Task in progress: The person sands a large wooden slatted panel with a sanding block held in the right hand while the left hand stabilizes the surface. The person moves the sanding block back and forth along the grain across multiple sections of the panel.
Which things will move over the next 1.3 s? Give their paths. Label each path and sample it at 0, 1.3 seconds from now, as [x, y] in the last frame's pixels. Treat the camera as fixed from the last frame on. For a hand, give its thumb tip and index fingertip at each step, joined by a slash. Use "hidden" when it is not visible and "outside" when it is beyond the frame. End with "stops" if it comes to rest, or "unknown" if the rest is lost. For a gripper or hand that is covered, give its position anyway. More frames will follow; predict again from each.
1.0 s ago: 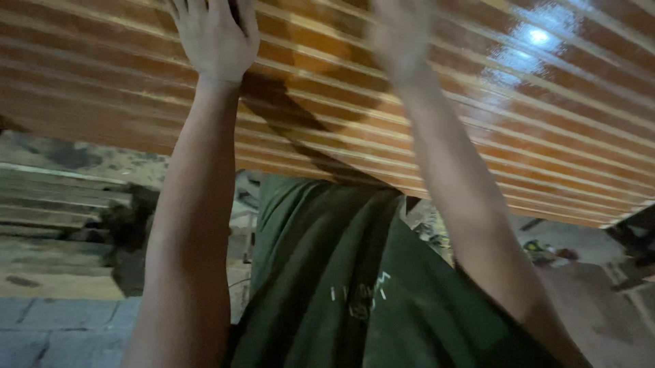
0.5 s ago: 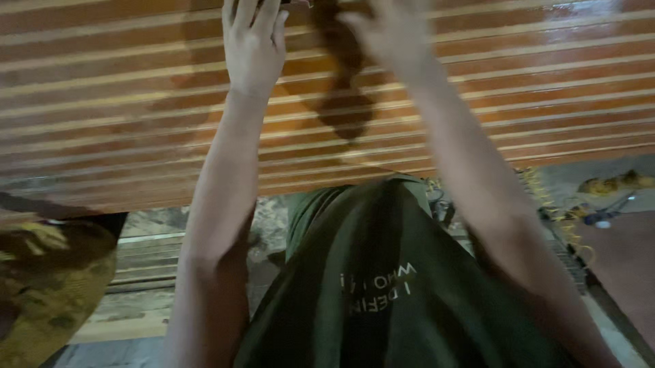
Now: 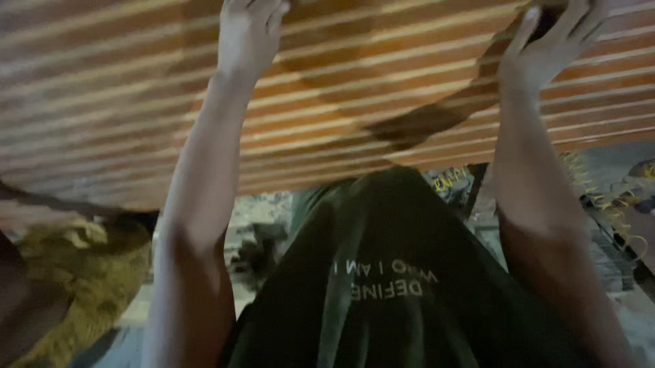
left hand: [285, 8]/outside [364, 6]/outside

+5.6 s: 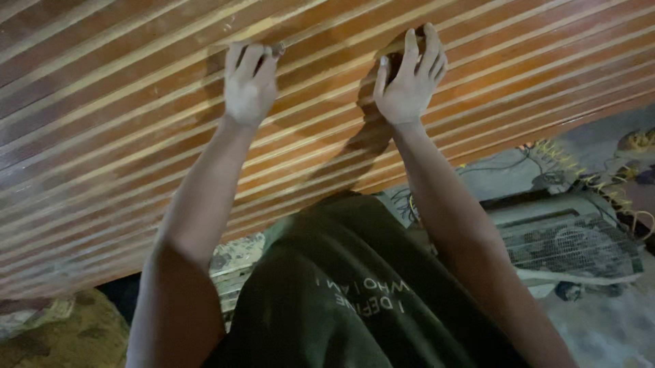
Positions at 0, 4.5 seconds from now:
right hand: [387, 57]/[411, 32] [422, 61]/[461, 32]

